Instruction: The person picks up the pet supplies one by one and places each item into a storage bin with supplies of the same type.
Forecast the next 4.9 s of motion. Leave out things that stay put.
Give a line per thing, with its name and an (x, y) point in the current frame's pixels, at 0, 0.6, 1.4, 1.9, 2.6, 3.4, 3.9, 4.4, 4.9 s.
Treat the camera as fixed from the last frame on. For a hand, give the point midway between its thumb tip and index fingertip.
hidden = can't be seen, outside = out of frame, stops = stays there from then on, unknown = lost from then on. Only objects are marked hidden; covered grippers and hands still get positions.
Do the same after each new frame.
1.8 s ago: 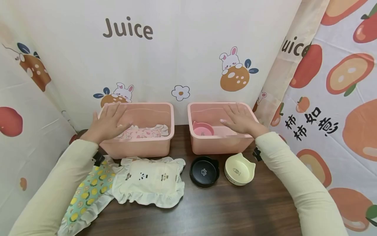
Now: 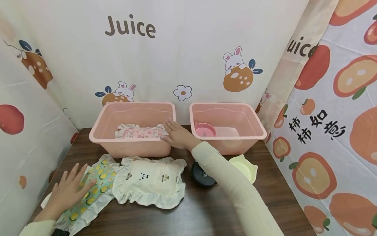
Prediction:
green lemon-print ruffled pillow: (86, 193) (86, 193) (86, 189) (86, 189) (68, 192) (69, 143) (96, 113) (124, 110) (140, 123)
left hand: (88, 173) (94, 180) (95, 183) (93, 184) (74, 184) (72, 142) (98, 110) (127, 109) (143, 124)

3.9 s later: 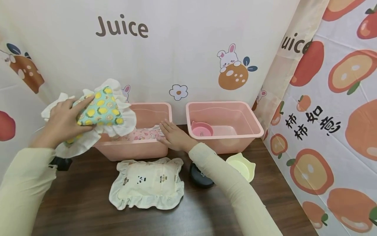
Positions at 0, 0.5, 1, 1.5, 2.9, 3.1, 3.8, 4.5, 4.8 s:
green lemon-print ruffled pillow: (88, 115) (117, 111) (135, 124) (140, 128) (141, 130) (141, 130) (142, 129) (138, 131) (138, 131)
left hand: (91, 112) (121, 111) (139, 125) (142, 130) (144, 131) (145, 130) (144, 132) (141, 127) (138, 131)

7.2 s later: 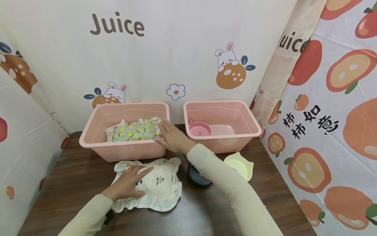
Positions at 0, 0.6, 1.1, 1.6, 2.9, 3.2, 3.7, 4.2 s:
cream bear-print ruffled pillow: (145, 184) (142, 186) (130, 193) (112, 187) (107, 128) (112, 121) (123, 119) (130, 124)
left hand: (148, 182) (145, 183) (132, 189) (111, 184) (105, 126) (111, 118) (122, 117) (130, 123)

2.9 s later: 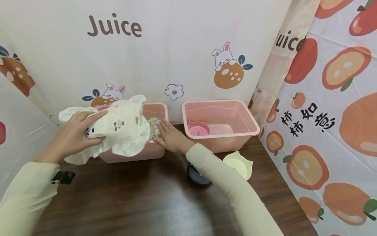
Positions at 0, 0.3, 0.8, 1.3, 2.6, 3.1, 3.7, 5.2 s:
cream bear-print ruffled pillow: (105, 128) (110, 121) (121, 120) (128, 125) (131, 128) (131, 128) (131, 128) (128, 128)
left hand: (103, 126) (109, 119) (120, 117) (129, 124) (134, 125) (135, 127) (135, 126) (171, 118)

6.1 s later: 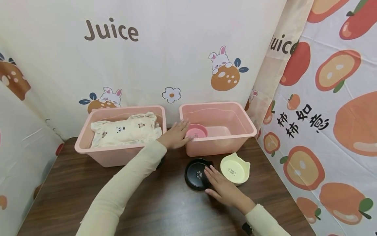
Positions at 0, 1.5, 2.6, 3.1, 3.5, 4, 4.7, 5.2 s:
black cat-ear pet bowl: (199, 174) (199, 175) (200, 175) (202, 177) (209, 170) (216, 153) (217, 125) (209, 118)
right hand: (205, 182) (197, 190) (199, 192) (204, 195) (212, 191) (219, 174) (218, 140) (209, 129)

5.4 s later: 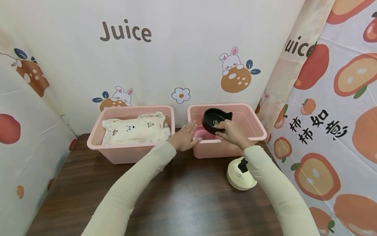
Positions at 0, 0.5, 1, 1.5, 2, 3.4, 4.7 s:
black cat-ear pet bowl: (216, 121) (211, 124) (208, 127) (206, 130) stops
right hand: (215, 131) (210, 132) (207, 133) (206, 136) (206, 138) (210, 140) (207, 135)

